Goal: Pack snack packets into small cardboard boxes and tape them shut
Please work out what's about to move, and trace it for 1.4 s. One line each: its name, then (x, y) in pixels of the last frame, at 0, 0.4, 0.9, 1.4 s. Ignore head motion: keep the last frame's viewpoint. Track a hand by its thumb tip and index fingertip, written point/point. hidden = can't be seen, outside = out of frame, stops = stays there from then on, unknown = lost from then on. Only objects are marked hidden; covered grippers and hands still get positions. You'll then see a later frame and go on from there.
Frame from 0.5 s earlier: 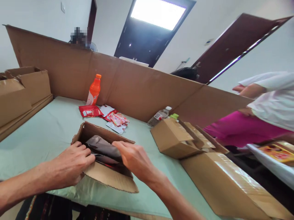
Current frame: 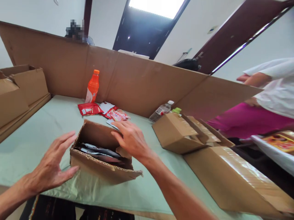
small cardboard box with clear tape: (102, 154) (101, 154) (102, 151) (149, 162)
left hand: (75, 161)/(76, 140) (80, 144)/(83, 131) (78, 152)/(89, 140) (120, 148)/(136, 142)
right hand: (113, 131)/(109, 126) (114, 154)/(107, 148) (114, 179)/(108, 154) (163, 187)/(158, 166)

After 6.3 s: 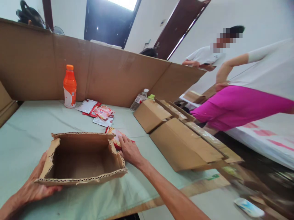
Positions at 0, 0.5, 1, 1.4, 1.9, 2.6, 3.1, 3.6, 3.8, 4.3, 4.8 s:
small cardboard box with torn, taped flaps: hidden (86, 161) (83, 166) (90, 164) (87, 165) hidden hidden (87, 170) (87, 170) (92, 176) (97, 182)
large red snack packet: (116, 137) (135, 134) (114, 147) (85, 167) (75, 173) (95, 192) stops
pink snack packet: (104, 112) (104, 112) (104, 112) (104, 112) (104, 112) (104, 112) (117, 132) (131, 154) (132, 151) (107, 139) (86, 171)
right hand: (121, 151)/(116, 136) (137, 138)/(135, 135) (121, 150)/(122, 145) (102, 156)/(105, 156) (94, 176)/(81, 166) (106, 115)/(107, 116) (116, 129)/(118, 133) (130, 153)/(132, 156) (133, 152)/(137, 156) (125, 150)/(119, 156) (94, 176)/(92, 179)

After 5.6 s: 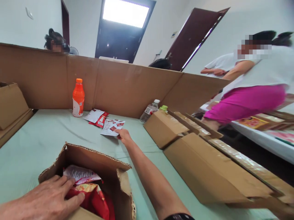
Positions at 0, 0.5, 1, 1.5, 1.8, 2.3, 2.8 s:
small cardboard box with torn, taped flaps: (93, 204) (92, 209) (91, 197) (86, 199) (89, 192) (88, 188) (106, 177)
white Super Meal packet: (110, 130) (103, 143) (83, 169) (93, 177) (93, 177) hidden hidden
right hand: (113, 126)/(114, 126) (126, 159)/(121, 166) (97, 182)/(94, 181) (131, 183)/(120, 178) (134, 189)/(121, 185) outside/(98, 193) outside/(115, 180)

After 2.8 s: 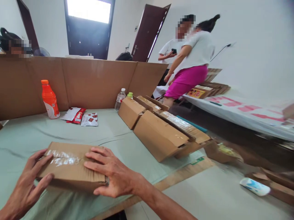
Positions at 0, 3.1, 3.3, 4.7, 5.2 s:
small cardboard box with torn, taped flaps: (73, 166) (119, 117) stops
small cardboard box with ragged flaps: hidden (76, 176) (65, 165) (78, 159) (85, 157)
left hand: (48, 172)/(53, 154) (11, 209)/(25, 206) (22, 189)/(33, 186) (52, 185)/(41, 151) (54, 191)/(46, 161)
right hand: (95, 198)/(83, 167) (100, 152)/(97, 149) (99, 151)/(96, 147) unknown

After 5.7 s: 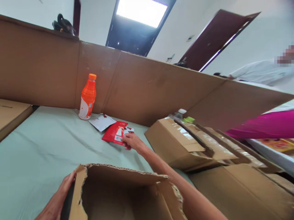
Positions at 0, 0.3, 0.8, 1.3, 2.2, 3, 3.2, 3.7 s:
small cardboard box with ragged flaps: (126, 196) (120, 199) outside outside (127, 216) (129, 214) (131, 217) outside
red snack packet: (115, 133) (139, 160) (165, 175) hidden outside stops
white Super Meal packet: (129, 130) (129, 130) (129, 130) (129, 130) (129, 130) (141, 139) (222, 129) (122, 199)
right hand: (117, 137)/(118, 140) (168, 193)/(172, 196) (167, 188)/(169, 190) outside (150, 141)/(147, 143) (144, 133)/(144, 132) (199, 148)/(202, 135) (149, 202)/(146, 213)

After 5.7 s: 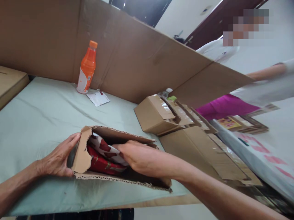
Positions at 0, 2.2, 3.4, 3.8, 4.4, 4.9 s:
small cardboard box with ragged flaps: (117, 160) (112, 148) (117, 161) (117, 160) (113, 159) (110, 160)
white Super Meal packet: (107, 150) (96, 147) (96, 147) hidden hidden hidden
white Super Meal packet: (98, 98) (135, 127) hidden (105, 158) (114, 151) hidden
left hand: (77, 171)/(82, 134) (74, 166)/(71, 127) (89, 178)/(98, 184) (91, 175)/(94, 179) (81, 163)/(88, 139) (84, 144)/(87, 126)
right hand: (123, 154)/(114, 161) (145, 133)/(142, 138) outside/(283, 203) (111, 159)/(106, 159) (145, 151)/(133, 150) (140, 154)/(126, 135)

